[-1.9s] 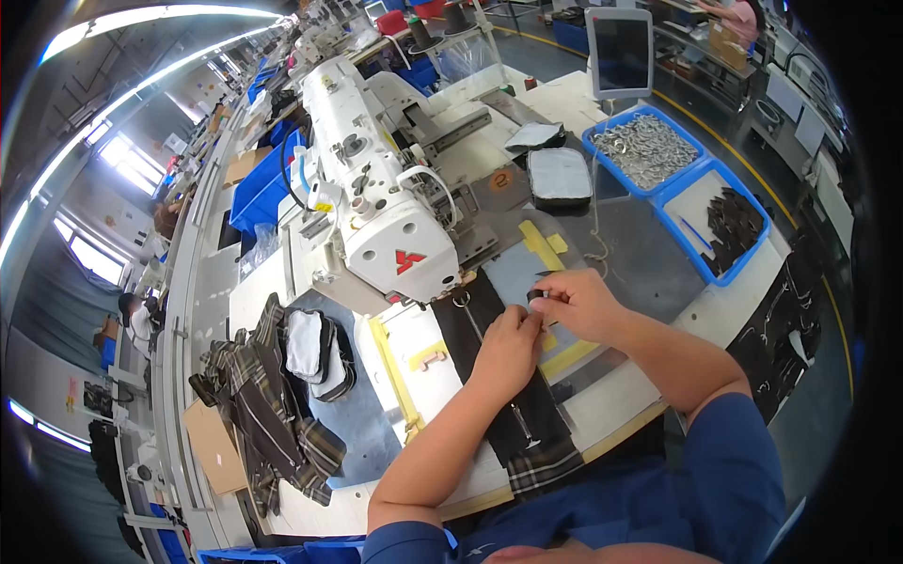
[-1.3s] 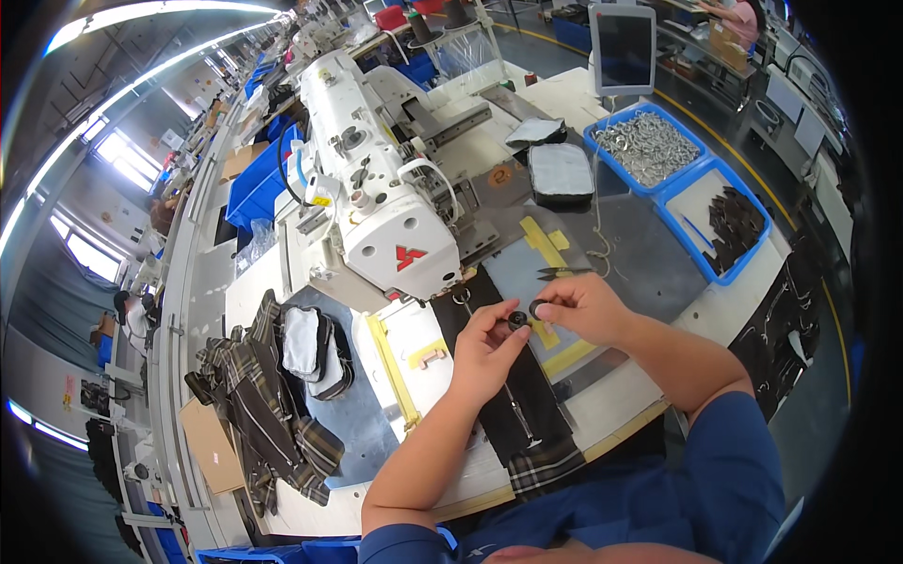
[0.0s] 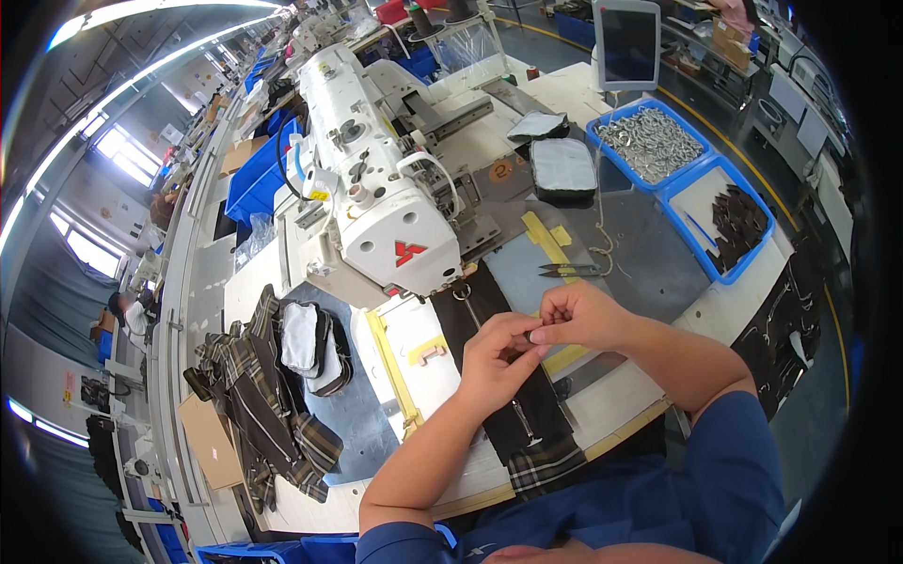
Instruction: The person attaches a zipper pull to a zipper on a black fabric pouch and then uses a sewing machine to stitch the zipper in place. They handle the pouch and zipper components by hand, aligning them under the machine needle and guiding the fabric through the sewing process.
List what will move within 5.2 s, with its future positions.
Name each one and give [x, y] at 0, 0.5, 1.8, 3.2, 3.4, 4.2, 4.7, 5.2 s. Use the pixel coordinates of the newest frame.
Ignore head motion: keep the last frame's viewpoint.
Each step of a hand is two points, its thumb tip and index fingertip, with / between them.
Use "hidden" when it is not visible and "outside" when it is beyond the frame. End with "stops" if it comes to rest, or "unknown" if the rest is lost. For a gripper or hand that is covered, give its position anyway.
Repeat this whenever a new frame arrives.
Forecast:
dark metal bobbin case: [528, 337] [521, 329] [520, 329] [538, 341] [506, 332] [490, 357] [488, 356] [463, 348]
left hand: [543, 349]/[537, 321] [521, 334]/[516, 320] [521, 335]/[519, 316] [543, 352]/[539, 326] [515, 343]/[503, 315] [500, 369]/[488, 341] [499, 369]/[483, 341] [475, 360]/[447, 335]
right hand: [533, 338]/[547, 335] [535, 330]/[541, 335] [547, 307]/[562, 309] [557, 271]/[547, 261] [530, 252]/[525, 230] [520, 260]/[515, 219] [533, 239]/[535, 195] [500, 331]/[489, 294]

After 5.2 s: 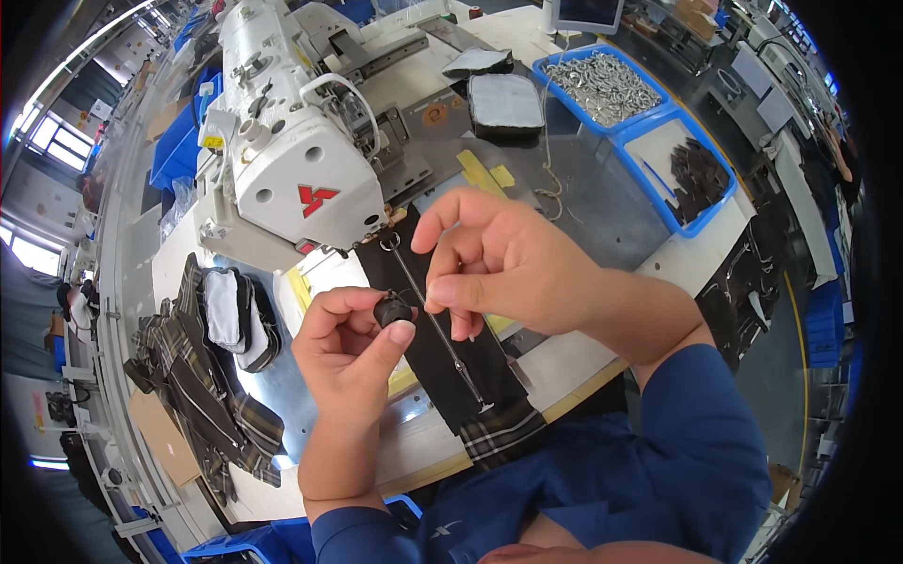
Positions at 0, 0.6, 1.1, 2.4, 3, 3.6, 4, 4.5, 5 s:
dark metal bobbin case: [392, 312] [413, 327] [419, 329] [408, 325] [394, 360] [417, 334] [420, 336] stops
left hand: [408, 326]/[372, 297] [432, 348]/[393, 312] [439, 357]/[397, 316] [415, 344]/[383, 313] [398, 388]/[358, 350] [421, 363]/[392, 319] [418, 367]/[390, 319] [430, 375]/[399, 318] [439, 381]/[405, 322]
right hand: [435, 292]/[419, 245] [447, 315]/[440, 279] [450, 308]/[439, 274] [455, 305]/[445, 281] [452, 253]/[441, 218] [448, 316]/[434, 286] [451, 317]/[438, 288] [453, 317]/[439, 291] [454, 323]/[435, 304]

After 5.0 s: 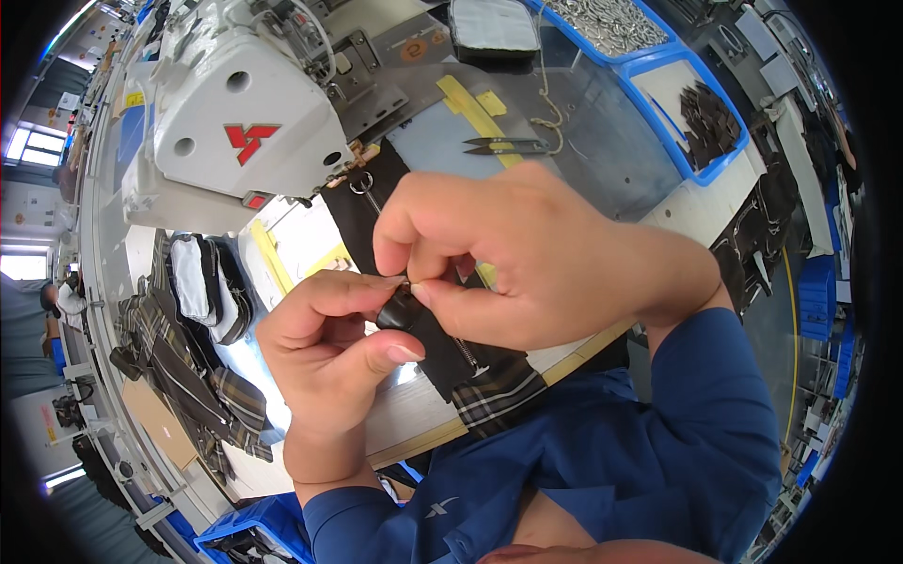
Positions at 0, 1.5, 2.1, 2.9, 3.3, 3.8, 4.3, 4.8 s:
dark metal bobbin case: [399, 312] [386, 302] [367, 318] [368, 296] [368, 286] [384, 286] stops
left hand: [420, 365]/[374, 287] [398, 322]/[366, 277] [398, 312]/[399, 301] [389, 306]/[384, 296] [385, 299]/[363, 257] [408, 316]/[347, 261] [409, 320]/[352, 270] [414, 323]/[357, 274]
right hand: [437, 287]/[410, 264] [431, 278]/[402, 275] [439, 289]/[404, 268] [450, 304]/[430, 281] [424, 276]/[426, 264] [417, 266]/[431, 275] stops

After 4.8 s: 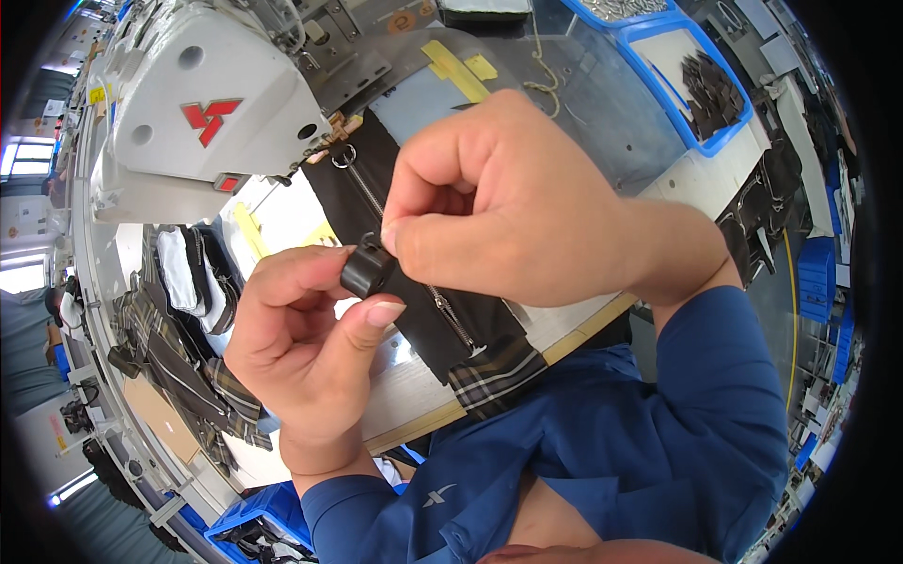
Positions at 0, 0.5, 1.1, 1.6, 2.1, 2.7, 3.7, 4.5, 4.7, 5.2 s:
dark metal bobbin case: [367, 269] [363, 272] [358, 275] [338, 265] [307, 261] [309, 243] hidden hidden hidden hidden
left hand: [397, 307]/[332, 256] [392, 310]/[331, 259] [377, 307]/[323, 259] [326, 288]/[300, 240] [267, 277]/[277, 215] [274, 245]/[275, 206] [416, 227]/[416, 222] [330, 213]/[317, 222] stops
right hand: [400, 242]/[416, 246] [391, 239]/[403, 243] [385, 161]/[388, 152] [385, 256]/[362, 221] [412, 223]/[415, 214] [364, 265]/[338, 227] [582, 368]/[565, 362] [449, 217]/[450, 200] stops

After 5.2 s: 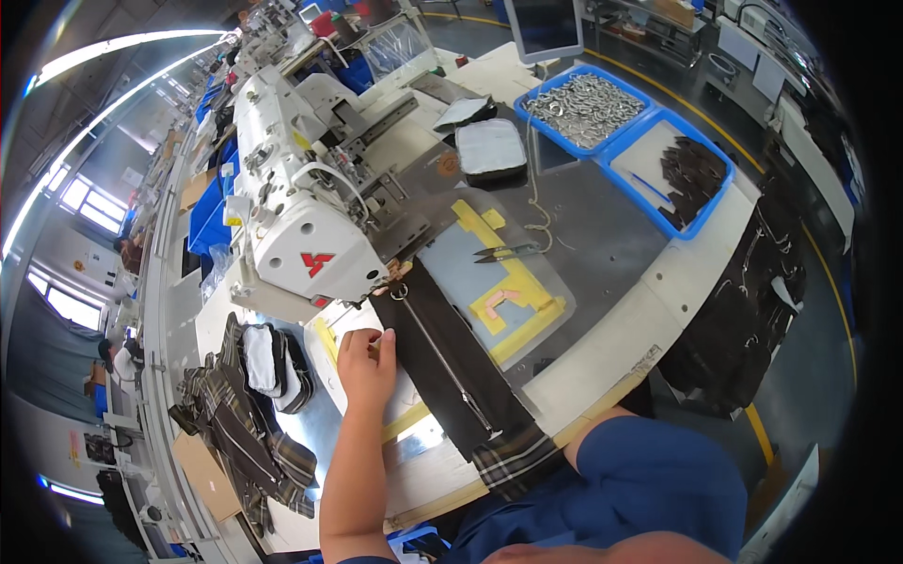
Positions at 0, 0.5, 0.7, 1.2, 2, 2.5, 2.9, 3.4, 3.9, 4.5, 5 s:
left hand: [389, 333]/[380, 339] [387, 333]/[377, 339] [386, 333]/[376, 339] [387, 332]/[376, 339] [400, 333]/[389, 335] [442, 327]/[431, 329] [434, 328]/[423, 332] [432, 327]/[423, 326] [427, 324]/[413, 314] [427, 323]/[414, 311] [434, 325]/[420, 312]
right hand: [488, 337]/[490, 324] [484, 336]/[486, 323] [483, 335]/[485, 323] [481, 333]/[483, 321] [573, 422]/[566, 406] [290, 101]/[282, 92] [275, 88]/[264, 99] [261, 77]/[276, 75] [281, 148]/[285, 144] [277, 140]/[279, 134] [280, 140]/[286, 135]

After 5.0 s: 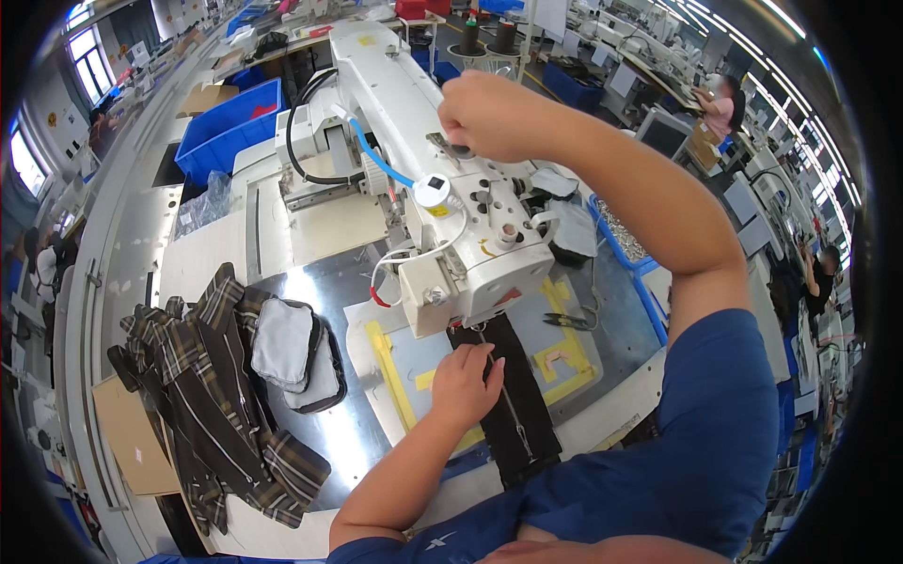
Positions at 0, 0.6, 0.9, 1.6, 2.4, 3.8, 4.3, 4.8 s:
right hand: [461, 136]/[467, 134] [483, 139]/[487, 137] [461, 140]/[465, 136] [484, 137]/[483, 130] [471, 147]/[479, 143] [448, 158]/[453, 150] [452, 168]/[478, 158] [611, 171]/[622, 166]

